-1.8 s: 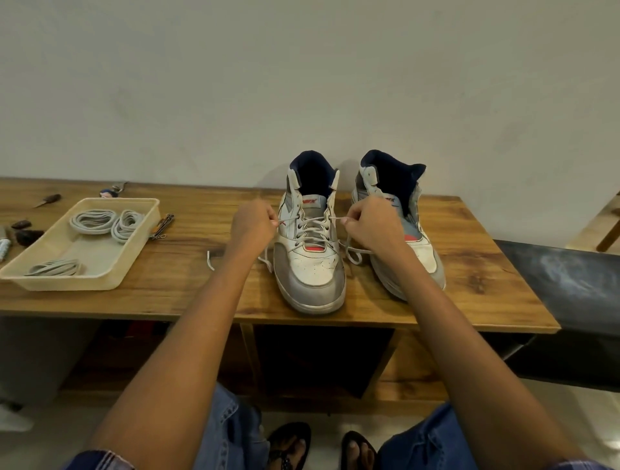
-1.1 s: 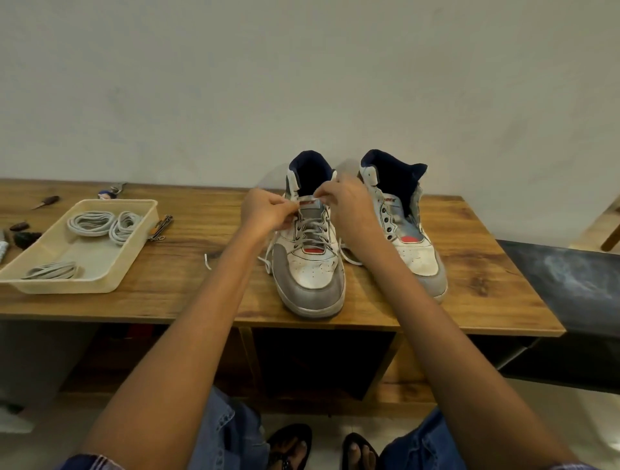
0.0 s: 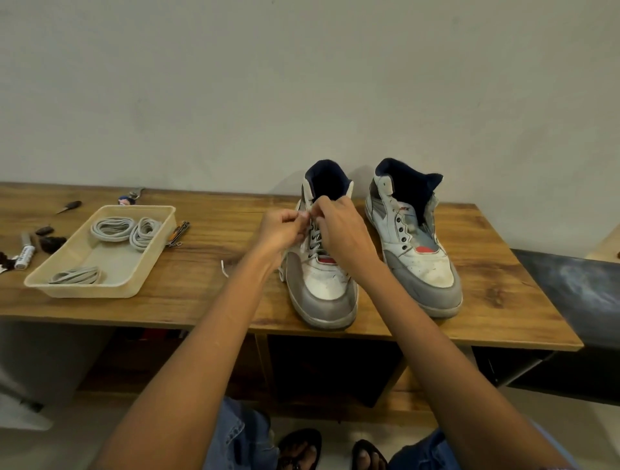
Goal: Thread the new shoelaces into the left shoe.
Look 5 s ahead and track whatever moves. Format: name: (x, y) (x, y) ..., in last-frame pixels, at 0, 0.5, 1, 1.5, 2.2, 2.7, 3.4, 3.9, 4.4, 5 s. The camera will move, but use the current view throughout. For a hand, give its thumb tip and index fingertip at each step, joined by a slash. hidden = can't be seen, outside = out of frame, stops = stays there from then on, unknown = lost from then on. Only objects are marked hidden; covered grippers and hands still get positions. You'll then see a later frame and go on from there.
white shoelace: (314, 238) (322, 234) (317, 226) (323, 231) (318, 234) (319, 232) (318, 223) (325, 225) (320, 234) (330, 238)
left hand: (305, 213)/(311, 216) (311, 215)/(313, 215) (159, 178)/(167, 176) (303, 208)/(306, 210) (258, 206)/(249, 193) (312, 203)/(312, 201) (276, 179)/(282, 166) (313, 168)/(321, 163) (318, 197)/(321, 194) (333, 206)/(334, 207)
right hand: (323, 214)/(315, 212) (351, 204)/(338, 197) (357, 208)/(341, 207) (353, 208)/(338, 205) (353, 209)/(338, 207) (352, 209)/(336, 205) (326, 189)/(319, 174) (349, 184)/(340, 185) (332, 211)/(340, 225) (344, 211)/(338, 219)

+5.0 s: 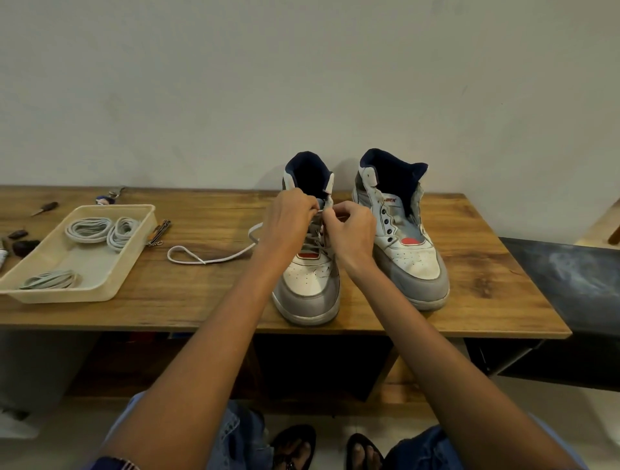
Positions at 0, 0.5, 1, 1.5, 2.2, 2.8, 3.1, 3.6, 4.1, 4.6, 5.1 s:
left hand: (315, 201)/(317, 202) (314, 200)/(317, 204) (301, 178)/(293, 169) (290, 177)/(290, 169) (290, 215)/(287, 212) (301, 192)/(289, 195) (301, 200)/(297, 207) (293, 206)/(291, 205) (292, 205)/(291, 205) (285, 203)/(291, 201) (254, 194)/(263, 203)
right hand: (326, 206)/(321, 214) (333, 206)/(325, 213) (415, 149)/(405, 151) (413, 121)/(388, 146) (333, 210)/(334, 209) (367, 194)/(360, 179) (343, 182)/(332, 177) (316, 198)/(304, 190) (298, 199)/(295, 195) (294, 199)/(294, 195) (309, 192)/(304, 185)

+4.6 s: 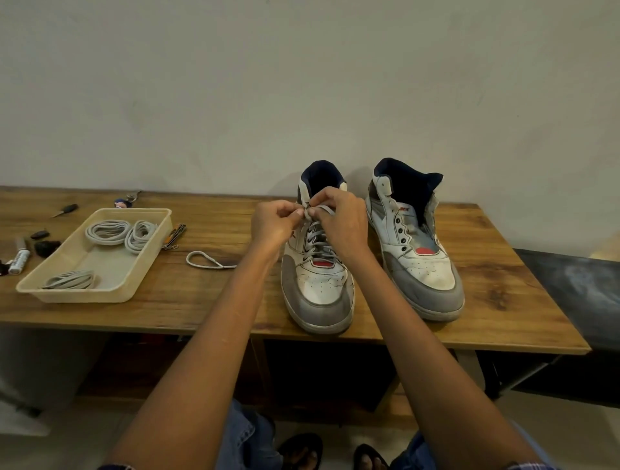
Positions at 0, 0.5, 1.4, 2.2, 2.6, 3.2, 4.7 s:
white shoelace: (318, 239) (319, 232) (316, 226) (312, 236) (308, 236) (311, 240) (314, 234)
left hand: (300, 210)/(306, 208) (270, 201)/(278, 210) (237, 172)/(246, 172) (301, 216)/(299, 212) (268, 194)/(276, 182) (305, 212)/(298, 185) (297, 219)/(290, 194)
right hand: (310, 207)/(309, 203) (325, 200)/(320, 194) (335, 194)/(332, 203) (321, 211)/(321, 207) (313, 209)/(314, 204) (315, 208)/(317, 208) (344, 186)/(340, 180)

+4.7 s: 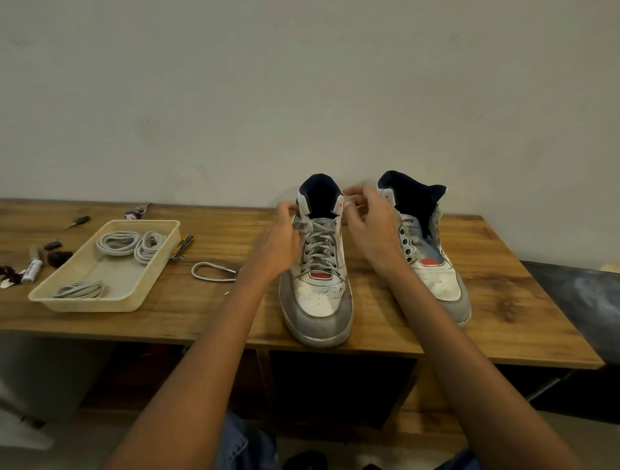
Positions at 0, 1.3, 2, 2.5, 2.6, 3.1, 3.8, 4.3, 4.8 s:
left hand: (302, 230)/(295, 206) (322, 203)/(329, 198) (327, 215)/(329, 207) (322, 212)/(324, 212) (321, 210)/(323, 213) (331, 218)/(333, 214) (332, 206)/(333, 205) (281, 213)/(295, 199) (284, 233)/(293, 224)
right hand: (348, 198)/(344, 191) (342, 197)/(347, 204) (334, 218)/(331, 220) (337, 226)/(333, 227) (337, 225)/(333, 227) (337, 224)/(334, 226) (350, 219)/(342, 223) (356, 193)/(358, 208) (344, 219)/(347, 217)

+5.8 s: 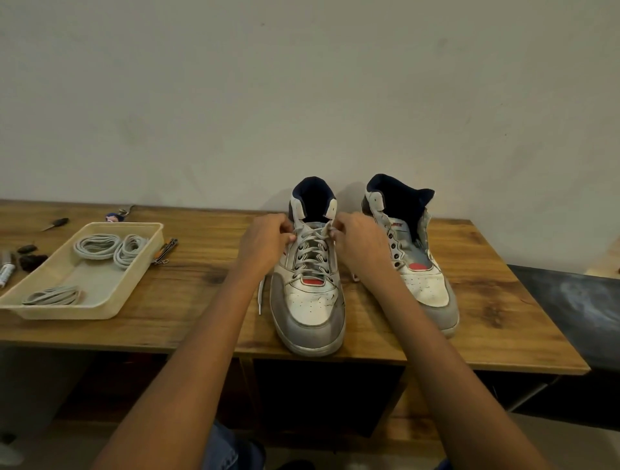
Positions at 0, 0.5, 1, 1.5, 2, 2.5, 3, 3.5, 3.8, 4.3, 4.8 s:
white shoelace: (311, 250) (313, 252) (308, 249) (307, 257) (307, 260) (308, 256) (306, 255) (302, 245) (304, 246) (303, 247) (298, 250)
white and grey high-top sneaker: (309, 276) (309, 276) (304, 275) (305, 277) (305, 279) (305, 278) (303, 277) (302, 277) (303, 278) (301, 278) (294, 277)
left hand: (292, 232)/(291, 228) (296, 201)/(289, 204) (287, 214)/(289, 212) (289, 213)/(293, 209) (294, 209)/(294, 212) (285, 208)/(290, 208) (286, 206)/(287, 207) (200, 176)/(216, 179) (252, 186)/(260, 183) (290, 204)/(283, 199) (264, 208)/(267, 200)
right hand: (331, 224)/(334, 225) (370, 199)/(358, 183) (323, 196)/(320, 199) (303, 200)/(304, 205) (302, 198)/(303, 198) (297, 199)/(296, 205) (300, 201)/(300, 203) (317, 183)/(310, 196) (331, 176)/(315, 193) (325, 179)/(313, 194) (317, 185)/(310, 198)

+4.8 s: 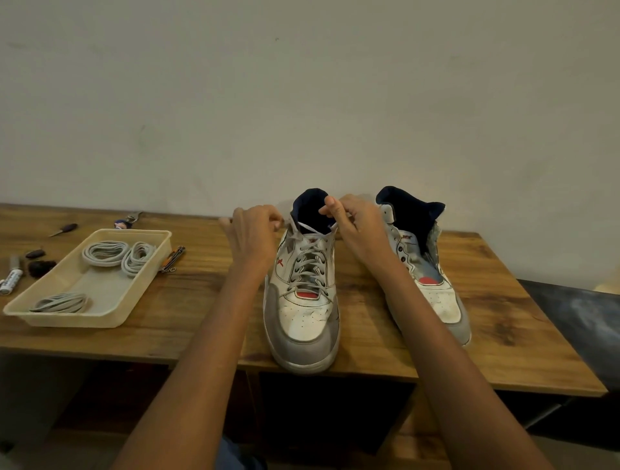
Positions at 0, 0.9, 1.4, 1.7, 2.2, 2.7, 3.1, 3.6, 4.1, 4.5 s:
white shoelace: (307, 262) (303, 258) (306, 250) (308, 256) (310, 262) (316, 269) (317, 273) (277, 260) (315, 272) (274, 261)
white and grey high-top sneaker: (303, 290) (304, 289) (304, 289) (304, 289) (306, 291) (310, 290) (311, 291) (319, 288) stops
left hand: (275, 218)/(277, 211) (284, 185)/(294, 189) (265, 228)/(270, 213) (307, 186)/(301, 171) (306, 205)/(312, 200) (320, 222)/(325, 218) (322, 223)/(333, 207) (327, 214)/(332, 202) (321, 216)/(333, 198) (329, 213)/(334, 198)
right hand: (329, 197)/(320, 210) (313, 186)/(314, 181) (349, 194)/(339, 198) (338, 206)/(327, 213) (322, 209)/(338, 224) (338, 221)/(338, 223) (336, 223)/(338, 220) (338, 220)/(337, 218) stops

